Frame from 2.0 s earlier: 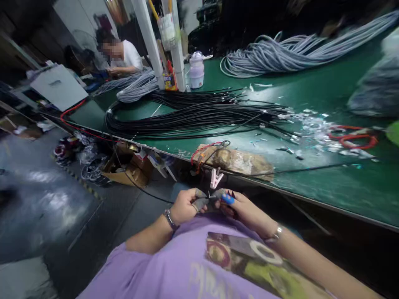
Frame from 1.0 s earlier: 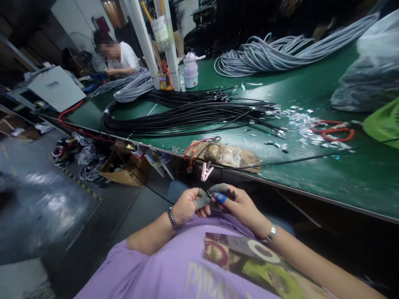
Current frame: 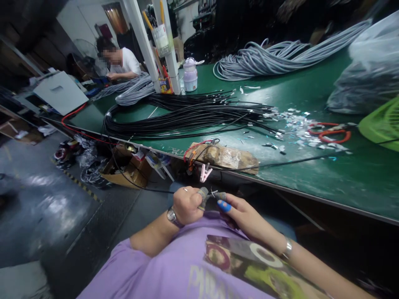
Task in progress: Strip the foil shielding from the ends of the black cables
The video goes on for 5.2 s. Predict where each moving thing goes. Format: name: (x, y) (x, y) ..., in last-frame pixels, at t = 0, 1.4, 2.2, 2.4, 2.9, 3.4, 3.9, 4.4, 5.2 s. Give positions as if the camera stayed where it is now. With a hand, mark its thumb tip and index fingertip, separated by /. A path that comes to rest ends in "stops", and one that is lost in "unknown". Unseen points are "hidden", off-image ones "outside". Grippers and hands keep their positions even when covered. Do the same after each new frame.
black cable with foil-shielded end: (209, 195) (209, 191) (207, 196) (207, 197) (205, 191) (211, 204) (209, 198) (210, 199) (207, 200)
slim reddish-brown stripping tool: hidden hidden hidden hidden hidden (217, 192) (229, 191) hidden hidden
left hand: (202, 199)/(206, 196) (211, 192)/(203, 199) (207, 198)/(200, 199) (208, 198)/(201, 201) (208, 192)/(204, 195) (213, 204)/(207, 210) (210, 197)/(205, 200) (207, 202)/(207, 204) (204, 203)/(202, 206)
right hand: (216, 200)/(212, 204) (213, 198)/(209, 205) (214, 198)/(211, 193) (213, 198)/(210, 198) (215, 201)/(217, 207) (206, 192)/(210, 200) (217, 190)/(214, 194) (219, 197)/(218, 202) (223, 197)/(223, 200)

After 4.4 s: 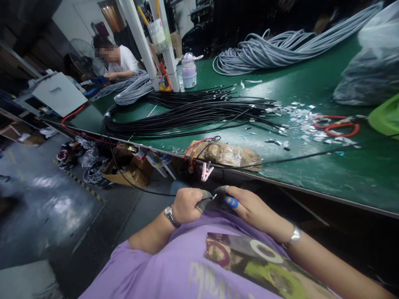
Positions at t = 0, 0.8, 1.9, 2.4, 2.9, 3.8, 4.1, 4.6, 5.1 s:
black cable with foil-shielded end: (211, 199) (209, 200) (209, 194) (209, 197) (201, 185) (205, 196) (206, 196) (207, 199) (207, 214)
left hand: (209, 202)/(209, 203) (205, 203)/(204, 205) (208, 195)/(205, 198) (208, 198)/(204, 201) (201, 189)/(200, 193) (203, 199)/(202, 199) (203, 200)/(201, 202) (210, 198)/(203, 205) (210, 214)/(203, 216)
right hand: (221, 196)/(220, 201) (225, 196)/(225, 199) (220, 190)/(223, 190) (221, 192)/(225, 195) (215, 205)/(223, 207) (216, 191)/(220, 197) (215, 193)/(219, 197) (214, 198)/(220, 200) (216, 186)/(218, 189)

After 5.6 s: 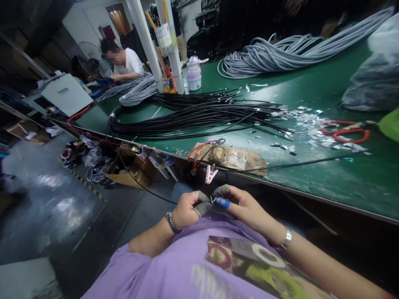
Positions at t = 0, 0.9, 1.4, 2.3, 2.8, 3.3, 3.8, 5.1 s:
black cable with foil-shielded end: (210, 202) (222, 158) (249, 120) (248, 116) (249, 120) (250, 120) (250, 120) (246, 119)
slim reddish-brown stripping tool: hidden hidden (261, 147) (267, 143) (266, 144) (270, 143) (267, 147) (266, 160)
left hand: (216, 208)/(208, 207) (224, 156)/(216, 166) (259, 114)/(240, 127) (252, 113)/(240, 124) (256, 120)/(243, 130) (255, 118)/(243, 131) (256, 118)/(245, 130) (253, 114)/(240, 124)
right hand: (215, 198)/(215, 200) (230, 151)/(228, 154) (252, 120)/(252, 107) (263, 109)/(256, 118) (256, 115)/(254, 123) (259, 114)/(258, 124) (253, 117)/(253, 124) (252, 126)/(243, 126)

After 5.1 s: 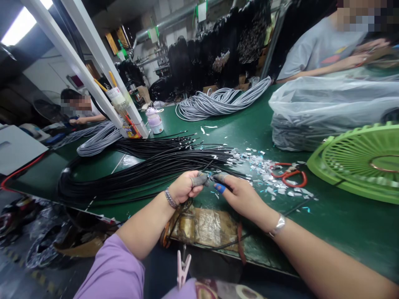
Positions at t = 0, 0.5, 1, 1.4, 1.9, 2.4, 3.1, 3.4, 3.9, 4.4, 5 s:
slim reddish-brown stripping tool: (239, 228) (239, 226) (240, 229) (239, 229) (239, 228) (239, 228) (238, 226) (238, 225) (239, 222) (237, 218) (240, 226)
left hand: (212, 176)/(204, 182) (210, 172)/(201, 178) (214, 178)/(202, 179) (210, 180)/(204, 180) (207, 180)/(204, 181) (204, 182)/(203, 182) (204, 182)/(203, 183) (212, 179)/(204, 182) (213, 180)/(204, 183) stops
right hand: (215, 183)/(208, 182) (217, 182)/(213, 184) (215, 184)/(215, 188) (215, 184)/(214, 187) (214, 184)/(207, 185) (213, 184)/(207, 187) (214, 184)/(208, 188) (214, 185)/(206, 187) (213, 183)/(213, 185) (211, 179)/(217, 186) (217, 179)/(217, 184)

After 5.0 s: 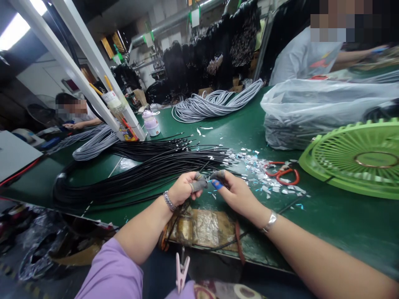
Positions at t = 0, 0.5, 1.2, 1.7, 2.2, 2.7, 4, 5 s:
right hand: (213, 180)/(214, 184) (215, 182)/(217, 188) (215, 182)/(216, 185) (214, 185)/(217, 190) (212, 184)/(217, 192) (212, 187)/(216, 193) (208, 181)/(213, 184) (213, 198)/(221, 200)

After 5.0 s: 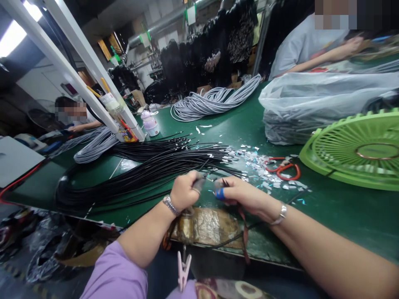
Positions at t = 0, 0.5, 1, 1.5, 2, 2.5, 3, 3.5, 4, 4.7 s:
slim reddish-brown stripping tool: (243, 221) (241, 222) (238, 219) (234, 219) (235, 219) (234, 219) (233, 218) (233, 217) (236, 220) (238, 221)
left hand: (203, 180)/(202, 182) (208, 178)/(200, 181) (204, 182)/(205, 182) (206, 183)/(207, 182) (205, 182)/(207, 181) (204, 182)/(206, 181) (207, 184)/(208, 182) (210, 180)/(207, 181) (212, 184)/(206, 188) (211, 181)/(205, 182)
right hand: (213, 196)/(221, 198) (212, 178)/(213, 175) (210, 173)/(214, 183) (206, 183)/(213, 183) (207, 183)/(213, 182) (207, 182)/(213, 183) (207, 184)/(214, 185) (208, 187)/(212, 185) (207, 179)/(212, 180) (211, 179)/(214, 183)

